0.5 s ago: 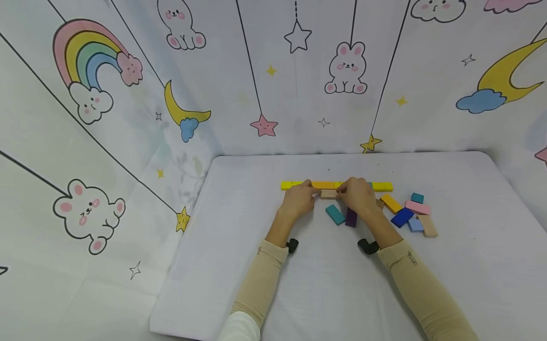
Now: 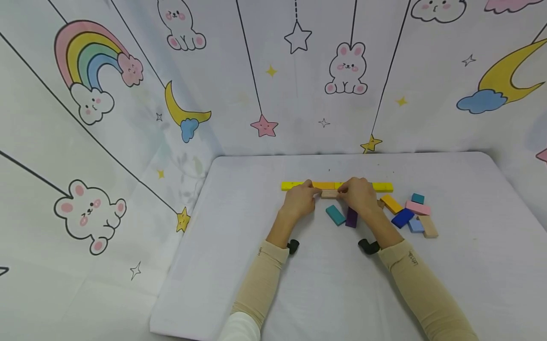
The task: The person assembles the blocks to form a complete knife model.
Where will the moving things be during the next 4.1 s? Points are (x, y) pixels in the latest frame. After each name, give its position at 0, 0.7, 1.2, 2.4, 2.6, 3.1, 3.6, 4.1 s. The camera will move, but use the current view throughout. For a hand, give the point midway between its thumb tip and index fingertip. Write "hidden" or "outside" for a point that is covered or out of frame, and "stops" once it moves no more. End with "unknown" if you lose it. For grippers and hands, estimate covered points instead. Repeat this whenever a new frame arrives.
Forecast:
purple block: (351, 217) (351, 217) (351, 217) (350, 219) (350, 219) (354, 215) (354, 207) (351, 202)
right hand: (341, 193) (343, 192) (354, 202) (354, 214) (356, 215) (362, 211) (364, 206) (361, 201)

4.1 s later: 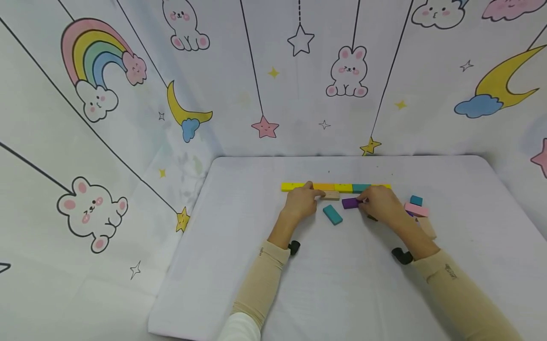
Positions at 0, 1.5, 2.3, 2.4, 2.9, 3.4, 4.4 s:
right hand: (361, 203) (358, 196) (356, 198) (357, 199) (369, 203) (377, 208) (377, 209)

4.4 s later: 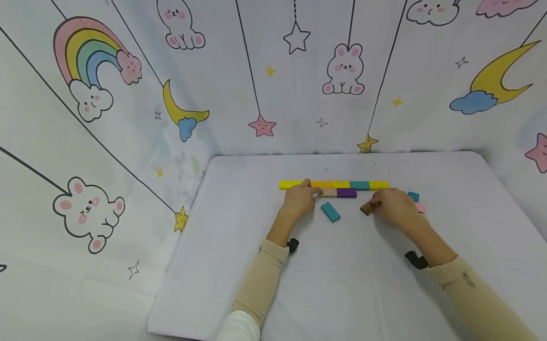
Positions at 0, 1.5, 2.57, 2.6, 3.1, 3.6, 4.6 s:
brown block: (369, 207) (367, 197) stops
right hand: (375, 206) (377, 198) (376, 196) (375, 196) (373, 196) (374, 197) (402, 194)

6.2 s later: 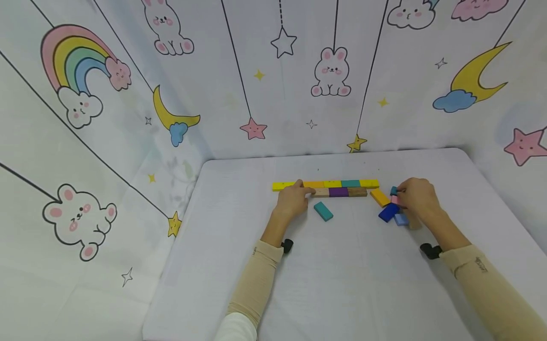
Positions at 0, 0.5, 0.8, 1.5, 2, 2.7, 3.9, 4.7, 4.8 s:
small teal square block: (396, 190) (390, 191) (388, 190) (384, 192) (378, 192) (374, 192) stops
right hand: (402, 193) (394, 193) (388, 195) (386, 198) (382, 199) (380, 194) (379, 193) (376, 198) (374, 198)

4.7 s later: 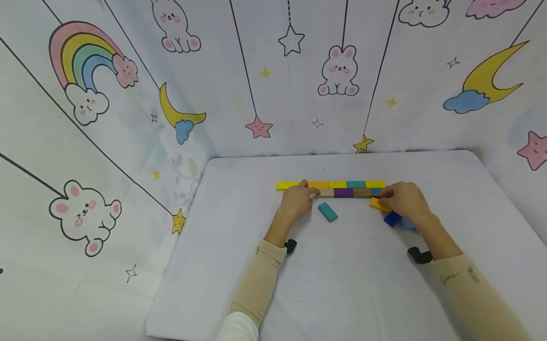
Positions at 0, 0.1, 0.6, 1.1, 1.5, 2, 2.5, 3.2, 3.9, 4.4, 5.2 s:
right hand: (382, 200) (380, 200) (366, 200) (346, 204) (335, 207) (332, 211) (332, 215) (334, 208) (336, 203) stops

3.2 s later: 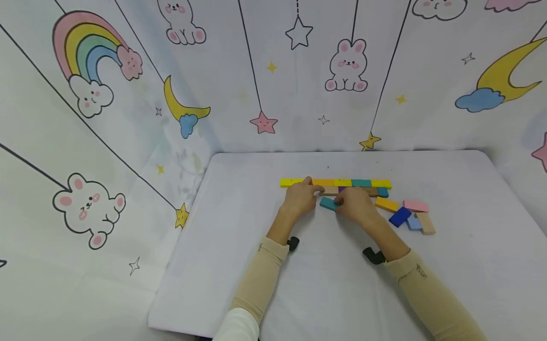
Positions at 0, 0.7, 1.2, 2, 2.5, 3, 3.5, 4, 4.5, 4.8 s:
right hand: (338, 207) (340, 201) (340, 200) (342, 199) (341, 199) (343, 197) (366, 195) (391, 201) (395, 207) (397, 208)

